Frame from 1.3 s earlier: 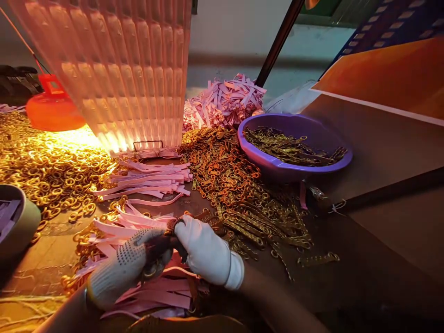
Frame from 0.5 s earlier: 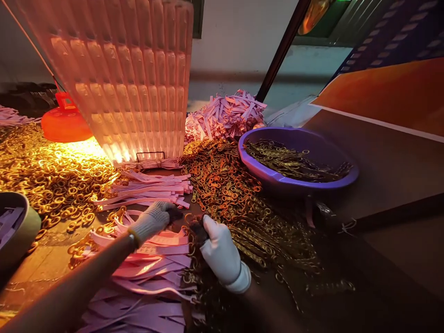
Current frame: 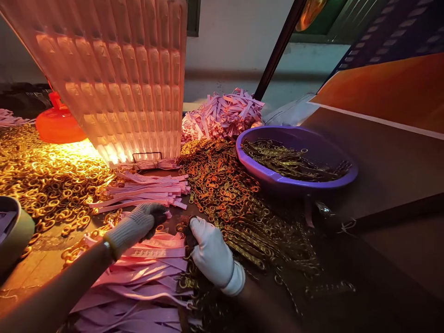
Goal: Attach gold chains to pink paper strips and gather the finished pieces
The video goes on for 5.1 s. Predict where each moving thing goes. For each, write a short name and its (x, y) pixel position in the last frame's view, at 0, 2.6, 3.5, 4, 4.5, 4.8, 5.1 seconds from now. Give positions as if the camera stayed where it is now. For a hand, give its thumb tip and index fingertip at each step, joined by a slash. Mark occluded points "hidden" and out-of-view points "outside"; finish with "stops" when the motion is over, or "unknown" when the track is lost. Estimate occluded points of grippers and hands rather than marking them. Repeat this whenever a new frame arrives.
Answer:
gold chain piece: (330, 289) (330, 274) (186, 211) (175, 228) (173, 235) (170, 229) (186, 214)
right hand: (200, 244)/(186, 233) (311, 281)/(303, 273) (198, 225)/(184, 215) (194, 237)/(184, 230) (195, 245)/(185, 237) (181, 245)/(184, 243) (202, 230)/(193, 221)

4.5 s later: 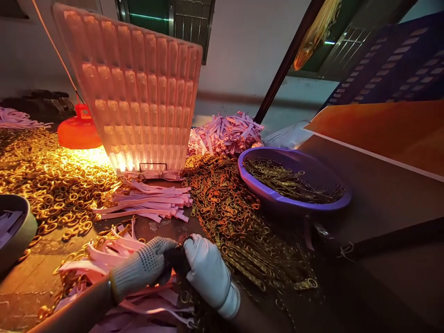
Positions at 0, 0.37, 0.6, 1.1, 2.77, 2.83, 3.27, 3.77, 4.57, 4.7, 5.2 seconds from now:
gold chain piece: (180, 244) (179, 239) (191, 226) (186, 229) hidden hidden hidden hidden hidden hidden hidden
gold chain piece: hidden hidden hidden hidden (207, 249) (205, 248) (201, 251) (184, 317) (195, 296) (191, 295) (177, 252)
pink paper strip: hidden hidden hidden hidden hidden hidden hidden hidden (166, 213) (166, 213) (165, 239)
handful of gold ring clasps: hidden hidden hidden hidden hidden (136, 272) (147, 294) hidden hidden hidden hidden
left hand: (179, 253)/(179, 268) (183, 240)/(176, 245) (174, 222)/(175, 222) (166, 220)/(167, 226) unknown
right hand: (196, 259)/(187, 250) (184, 257)/(186, 255) (204, 243)/(195, 234) (198, 245)/(183, 233) (218, 261)/(209, 248) (220, 255)/(210, 244) (217, 254)/(200, 235) (186, 273)/(178, 247) (203, 266)/(193, 259) (201, 268)/(190, 261) (191, 265)/(180, 256)

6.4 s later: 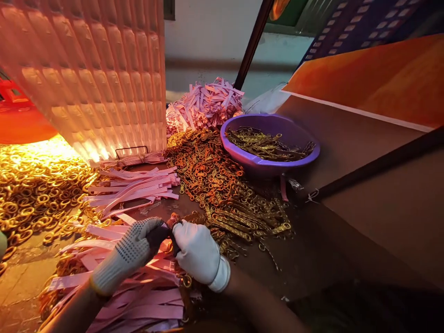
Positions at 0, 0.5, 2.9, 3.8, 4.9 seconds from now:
gold chain piece: hidden hidden (268, 219) (168, 245) (175, 221)
handful of gold ring clasps: hidden hidden (152, 272) (135, 289) hidden
left hand: (166, 227)/(165, 239) (168, 235)/(168, 244) (169, 238)/(174, 231) (168, 252)/(177, 241) (157, 206)/(153, 207)
right hand: (184, 240)/(176, 235) (185, 240)/(175, 233) (272, 219)/(267, 215) (173, 242)/(170, 241) (187, 231)/(181, 232)

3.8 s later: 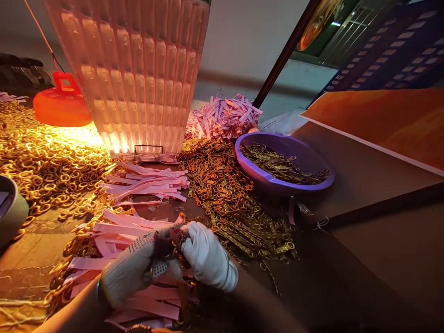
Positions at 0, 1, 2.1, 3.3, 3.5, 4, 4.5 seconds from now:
gold chain piece: (178, 242) (185, 221) (181, 225) hidden hidden hidden hidden
gold chain piece: hidden hidden hidden (241, 215) (241, 218) (183, 240) (183, 241)
pink paper strip: hidden (171, 195) (174, 232) hidden hidden hidden hidden
handful of gold ring clasps: (148, 275) hidden hidden (156, 241) (160, 258) (158, 275) hidden
left hand: (181, 247)/(188, 240) (167, 204)/(163, 204) (175, 235)/(173, 248) (152, 211)/(172, 224) (169, 230)/(177, 227) (175, 235)/(182, 238) (176, 241)/(178, 242)
right hand: (181, 241)/(178, 239) (195, 233)/(189, 233) (189, 244)/(182, 235) (243, 217)/(240, 215) (246, 214)/(241, 210) (192, 242)/(182, 234) (191, 247)/(185, 233)

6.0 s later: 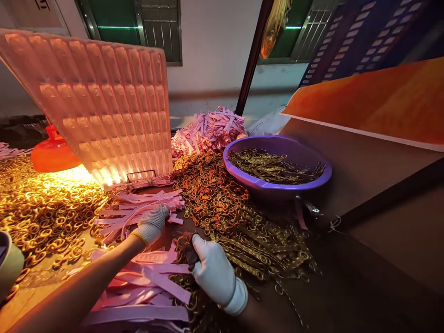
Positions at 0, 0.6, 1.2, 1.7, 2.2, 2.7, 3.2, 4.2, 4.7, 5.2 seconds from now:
gold chain piece: hidden (165, 253) (163, 270) (185, 278) hidden hidden hidden hidden hidden hidden
gold chain piece: hidden hidden hidden hidden (243, 227) (186, 254) (154, 270) (175, 274) (173, 261) (171, 250)
pink paper strip: (171, 218) (157, 272) (154, 296) (136, 265) hidden hidden hidden hidden hidden hidden
left hand: (169, 217)/(169, 219) (163, 259)/(160, 271) (160, 280)/(164, 292) unknown

